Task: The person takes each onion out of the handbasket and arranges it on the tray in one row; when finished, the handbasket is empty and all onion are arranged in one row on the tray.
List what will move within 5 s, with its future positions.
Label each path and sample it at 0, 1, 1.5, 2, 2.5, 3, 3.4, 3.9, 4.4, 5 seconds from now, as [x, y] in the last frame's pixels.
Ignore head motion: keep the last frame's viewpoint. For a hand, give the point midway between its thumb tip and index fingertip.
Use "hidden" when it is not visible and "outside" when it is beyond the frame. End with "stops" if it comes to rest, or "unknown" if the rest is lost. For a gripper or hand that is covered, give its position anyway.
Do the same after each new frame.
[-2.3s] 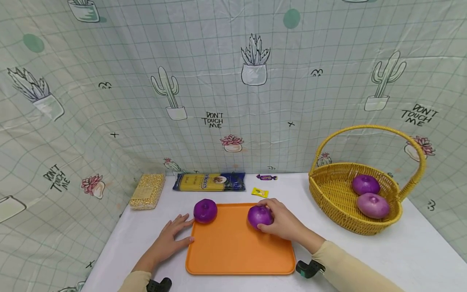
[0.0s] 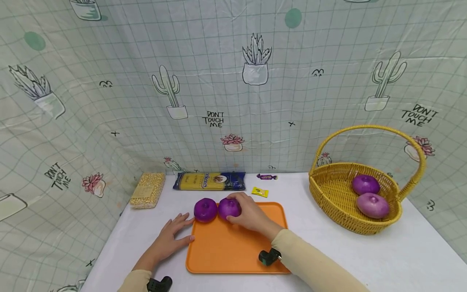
right hand: [229, 207] [229, 205] [231, 205] [235, 206] [241, 207] [247, 208] [253, 207] [262, 206] [272, 203] [288, 199]

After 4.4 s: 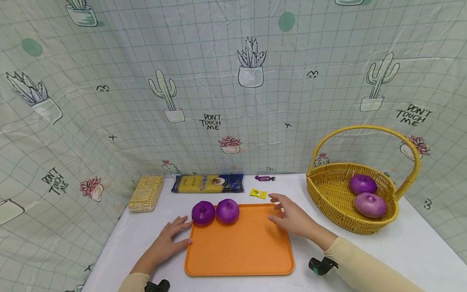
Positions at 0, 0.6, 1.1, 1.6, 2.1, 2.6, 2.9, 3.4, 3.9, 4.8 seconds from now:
pale pinkish-purple onion: [371, 206] [371, 206] [371, 206] [371, 206] [371, 206] [371, 206] [371, 206] [369, 205] [362, 203] [354, 201]
right hand: [270, 204] [286, 200] [301, 199] [316, 196] [334, 193] [348, 193] [355, 194] [361, 194] [359, 195] [349, 197]

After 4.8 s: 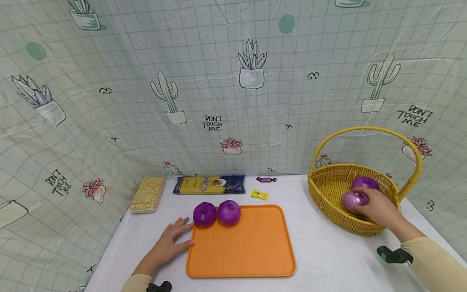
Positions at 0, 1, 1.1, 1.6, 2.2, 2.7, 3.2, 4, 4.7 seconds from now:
pale pinkish-purple onion: [356, 202] [355, 202] [355, 202] [355, 202] [355, 201] [357, 200] [354, 200] [345, 204] [329, 211]
right hand: [351, 198] [351, 199] [351, 199] [351, 199] [351, 198] [352, 198] [348, 199] [339, 202] [325, 210]

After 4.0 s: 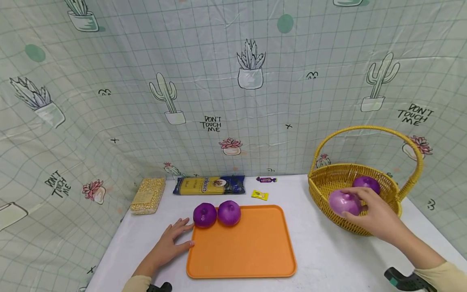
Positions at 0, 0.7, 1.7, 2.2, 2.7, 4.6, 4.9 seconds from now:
pale pinkish-purple onion: [345, 204] [329, 211] [298, 221] [287, 222] [276, 222] [255, 214] [253, 213]
right hand: [339, 202] [325, 210] [297, 219] [284, 220] [275, 220] [253, 212] [251, 211]

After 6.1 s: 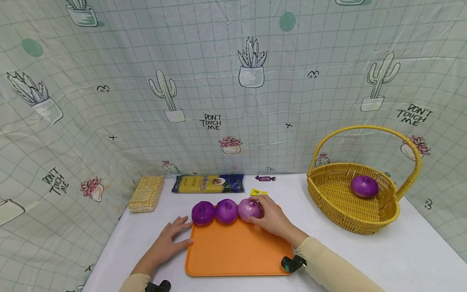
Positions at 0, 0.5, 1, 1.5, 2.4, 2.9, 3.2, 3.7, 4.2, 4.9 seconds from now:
right hand: [250, 207] [250, 207] [251, 208] [256, 209] [264, 210] [272, 211] [279, 212] [290, 214] [302, 215] [318, 214]

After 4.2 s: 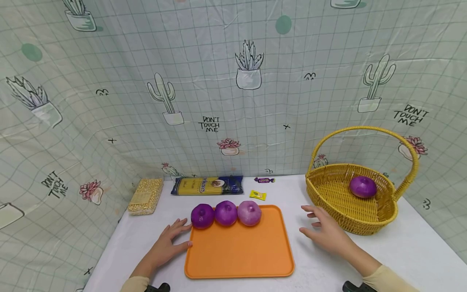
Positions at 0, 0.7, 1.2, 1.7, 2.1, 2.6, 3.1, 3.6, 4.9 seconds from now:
right hand: [301, 216] [317, 215] [329, 208] [336, 201] [343, 196] [351, 190] [355, 181] [359, 176] [356, 185]

